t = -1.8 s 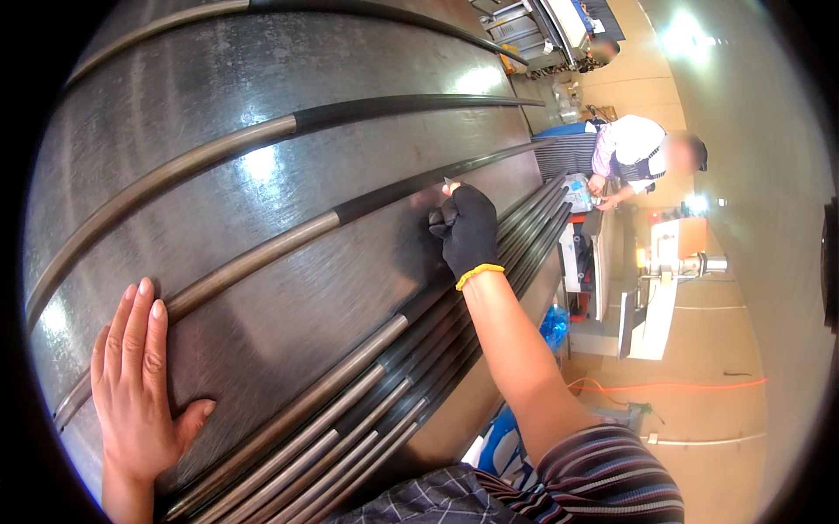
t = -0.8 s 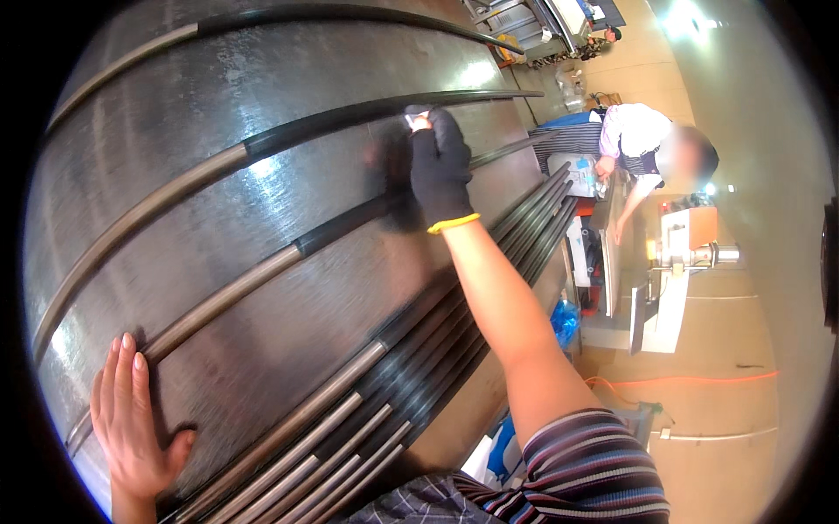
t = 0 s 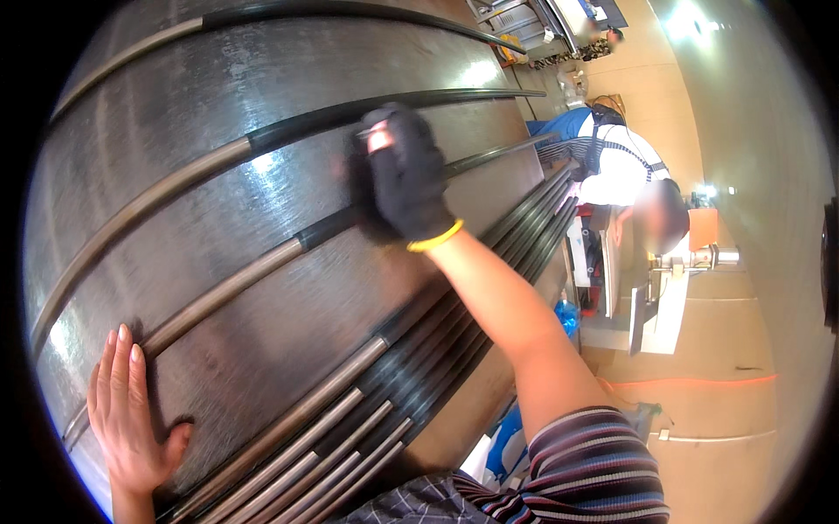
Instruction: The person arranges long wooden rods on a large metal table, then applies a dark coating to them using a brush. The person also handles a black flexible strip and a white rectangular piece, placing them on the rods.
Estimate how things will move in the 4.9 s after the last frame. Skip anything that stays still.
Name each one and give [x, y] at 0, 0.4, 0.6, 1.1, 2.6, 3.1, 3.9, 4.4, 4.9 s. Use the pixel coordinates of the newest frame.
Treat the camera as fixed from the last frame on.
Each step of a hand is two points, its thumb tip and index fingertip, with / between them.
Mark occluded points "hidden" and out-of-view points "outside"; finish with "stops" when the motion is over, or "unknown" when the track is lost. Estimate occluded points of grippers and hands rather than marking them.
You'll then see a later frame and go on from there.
long rod with black sleeve: [334, 224] [348, 219] [322, 227] [375, 231] [377, 306] [383, 311] stops
long rod with black sleeve: [309, 123] [309, 123] [309, 123] [309, 123] [351, 202] [358, 219] [352, 216] [348, 213] [337, 217]
small white blade: [374, 132] [445, 113] [349, 150] [346, 243] [403, 304] [406, 306] [498, 152] [489, 154] [491, 109]
left hand: [169, 423]/[133, 345] [165, 427]/[131, 343] [160, 427]/[126, 339] [219, 469]/[169, 394] [135, 423]/[100, 344] [203, 462]/[132, 379] unknown
right hand: [377, 138]/[377, 121] [443, 116]/[448, 106] [353, 155]/[356, 151] [358, 245]/[352, 233] [413, 307]/[407, 293] [413, 310]/[407, 289] [506, 149]/[499, 153] [495, 152]/[494, 157] [490, 111]/[486, 109]

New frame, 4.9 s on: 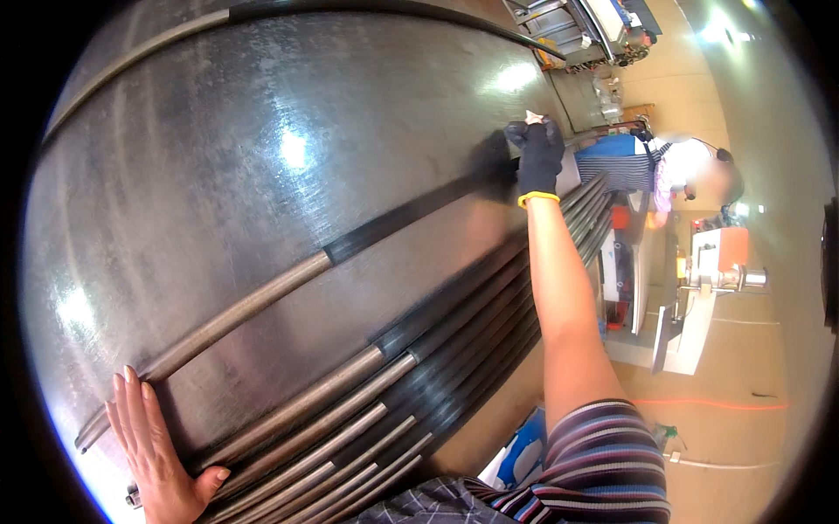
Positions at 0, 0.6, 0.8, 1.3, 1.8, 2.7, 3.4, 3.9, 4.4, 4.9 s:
long rod with black sleeve: [374, 231] [401, 229] [402, 245] [412, 256] [406, 263] [410, 297] [417, 319] stops
long rod with black sleeve: [288, 5] [288, 5] [288, 5] [288, 5] [288, 5] [288, 5] [288, 5] [305, 14] [343, 101] [379, 205]
small white blade: [531, 117] [495, 147] [454, 268] [453, 288] [455, 287] [443, 306] [461, 296] [451, 292] stops
left hand: [221, 464]/[142, 382] [219, 458]/[152, 382] [226, 471]/[165, 404] [235, 477]/[181, 413] [224, 473]/[178, 415] [222, 479]/[205, 452] [107, 184]/[83, 132] unknown
right hand: [530, 119]/[526, 116] [500, 146]/[490, 152] [462, 270]/[452, 270] [462, 292]/[452, 282] [458, 293]/[454, 288] [453, 306]/[454, 302] [465, 299]/[462, 295] [463, 296]/[463, 297] [459, 293]/[458, 288] [458, 297]/[458, 291]

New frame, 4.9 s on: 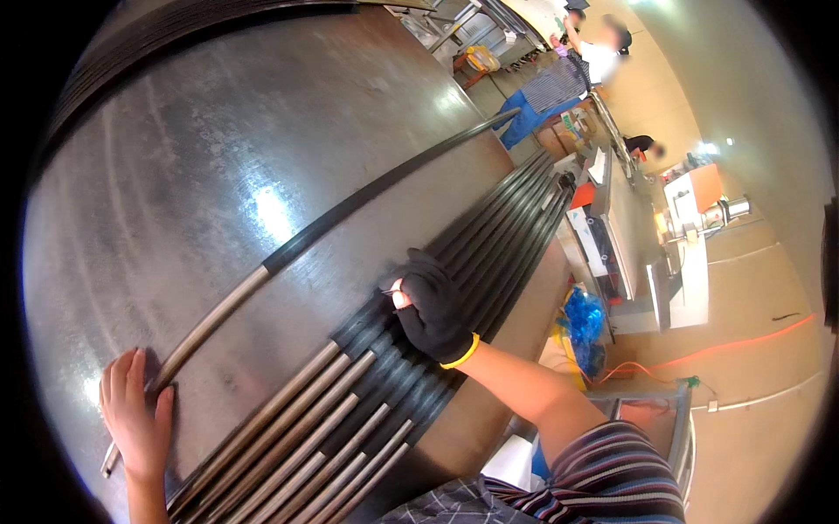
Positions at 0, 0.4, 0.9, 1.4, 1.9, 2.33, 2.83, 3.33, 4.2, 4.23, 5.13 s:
long rod with black sleeve: [309, 233] [320, 255] [311, 250] [324, 268] [331, 277] [320, 252] [332, 263] [323, 267] [322, 262] [321, 263] [322, 269]
small white blade: [392, 291] [396, 290] [400, 287] [402, 287] [403, 285] [407, 283] [419, 279] [450, 206] [418, 206] [418, 206] [374, 156]
left hand: [157, 402]/[136, 358] [175, 417]/[160, 404] [174, 412]/[150, 352] [217, 469]/[181, 381] [246, 481]/[208, 417] [229, 459]/[168, 365] [236, 475]/[187, 385] [229, 494]/[186, 388] [222, 482]/[181, 379] [221, 484]/[181, 380] [227, 494]/[189, 389]
right hand: [400, 295]/[399, 290] [402, 291]/[398, 286] [407, 289]/[399, 284] [409, 287]/[401, 282] [408, 285]/[400, 280] [409, 285]/[404, 279] [423, 276]/[417, 271] [456, 199]/[451, 204] [424, 203]/[420, 210] [424, 203]/[420, 211] [380, 160]/[384, 155]

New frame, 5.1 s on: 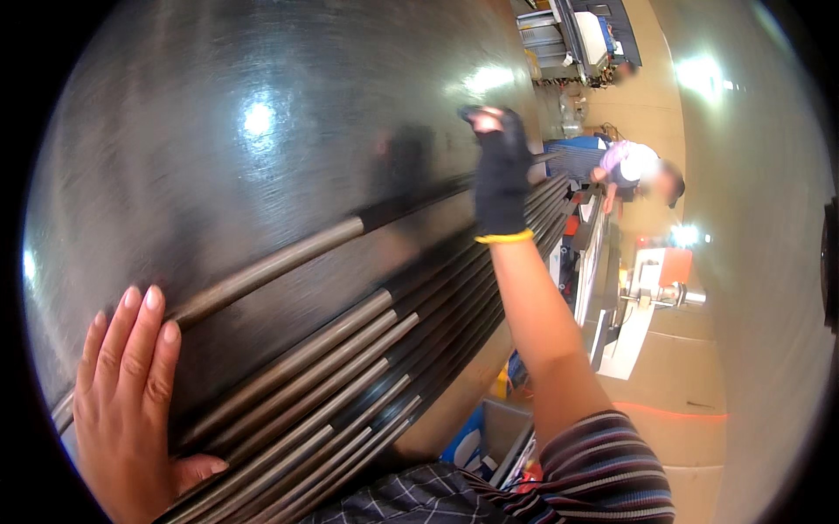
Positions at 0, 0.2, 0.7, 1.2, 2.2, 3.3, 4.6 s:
long rod with black sleeve: [400, 204] [402, 197] [419, 203] [456, 228] [477, 167] [465, 181] [400, 216]
small white blade: [481, 115] [462, 98] [453, 121] [469, 282] [463, 372] [460, 375] [481, 404]
left hand: [187, 469]/[171, 318] [190, 470]/[164, 311] [192, 463]/[167, 311] [220, 469]/[154, 344] [172, 353]/[109, 201] [150, 330]/[116, 224] [155, 352]/[110, 288]
right hand: [490, 122]/[487, 119] [462, 106]/[463, 99] [455, 120]/[455, 117] [421, 286]/[408, 281] [463, 376]/[450, 382] [459, 381]/[448, 385] [436, 379]/[435, 372]

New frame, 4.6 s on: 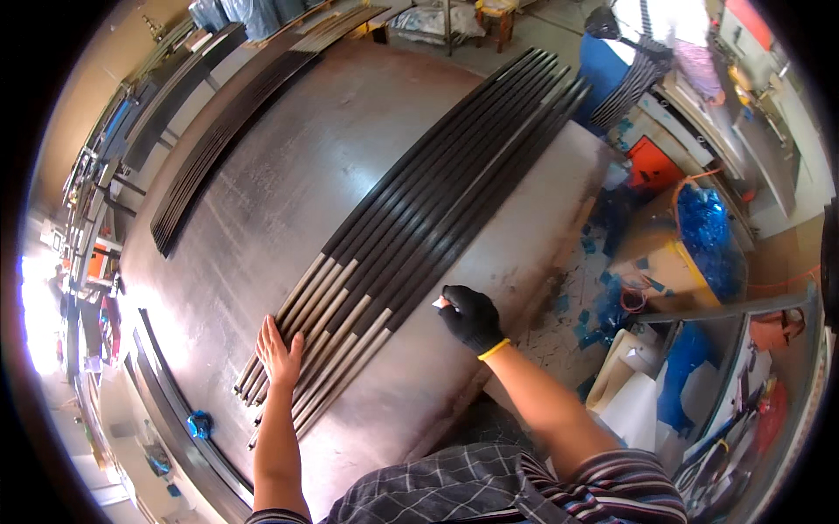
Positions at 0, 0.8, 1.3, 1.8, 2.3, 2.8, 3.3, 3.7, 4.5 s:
long rod with black sleeve: [410, 307] [410, 307] [410, 307] [420, 305] [428, 305] [441, 319] [434, 322] stops
long rod with black sleeve: [408, 290] [408, 290] [408, 290] [408, 290] [408, 290] [408, 290] [414, 276] [427, 279] [426, 301]
small white blade: [438, 303] [356, 487] outside outside outside outside outside outside hidden
left hand: [298, 339]/[271, 317] [365, 470]/[362, 467] [308, 510]/[298, 509] [291, 446]/[293, 447] [299, 453]/[297, 452] [309, 465]/[307, 463] [287, 448]/[281, 446] [292, 433]/[292, 436] [294, 459]/[294, 458]
right hand: [445, 301]/[448, 298] [369, 471]/[374, 467] [417, 371]/[413, 359] [480, 275]/[463, 242] [489, 246]/[479, 231] [497, 258]/[483, 248] [465, 246]/[455, 208] [487, 245]/[474, 215] [464, 228]/[478, 222]

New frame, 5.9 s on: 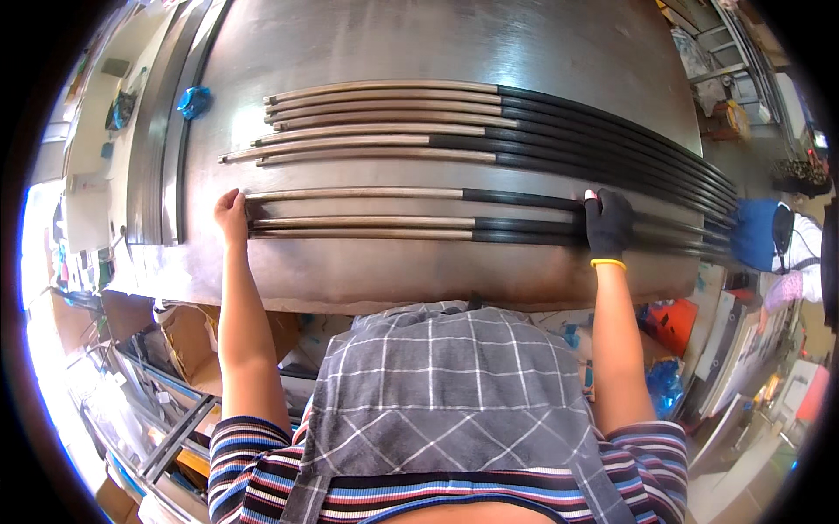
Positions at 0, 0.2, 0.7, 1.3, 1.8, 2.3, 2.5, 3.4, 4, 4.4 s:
long rod with black sleeve: [505, 198] [510, 203] [516, 209] stops
long rod with black sleeve: [532, 162] [532, 162] [532, 162] [532, 162] [531, 172] [517, 188] [516, 193] [515, 205] stops
long rod with black sleeve: [473, 143] [473, 143] [473, 143] [473, 143] [473, 143] [473, 143] [473, 143] [474, 154] [512, 176] [514, 184]
left hand: [240, 194]/[237, 190] [243, 202]/[240, 197] [246, 203]/[247, 201] [246, 187]/[243, 182] [263, 165]/[262, 162] [248, 180]/[250, 181] [247, 186]/[248, 186] [228, 164]/[223, 170] [243, 188]/[242, 184] [244, 188]/[245, 185]
right hand: [591, 193]/[601, 201] [596, 199]/[603, 205] [598, 202]/[602, 207] [593, 195]/[608, 176] [585, 190]/[601, 179] [567, 199]/[584, 192] [565, 197]/[581, 195] [560, 193]/[578, 168] [580, 175]/[594, 182] [585, 181]/[595, 188]

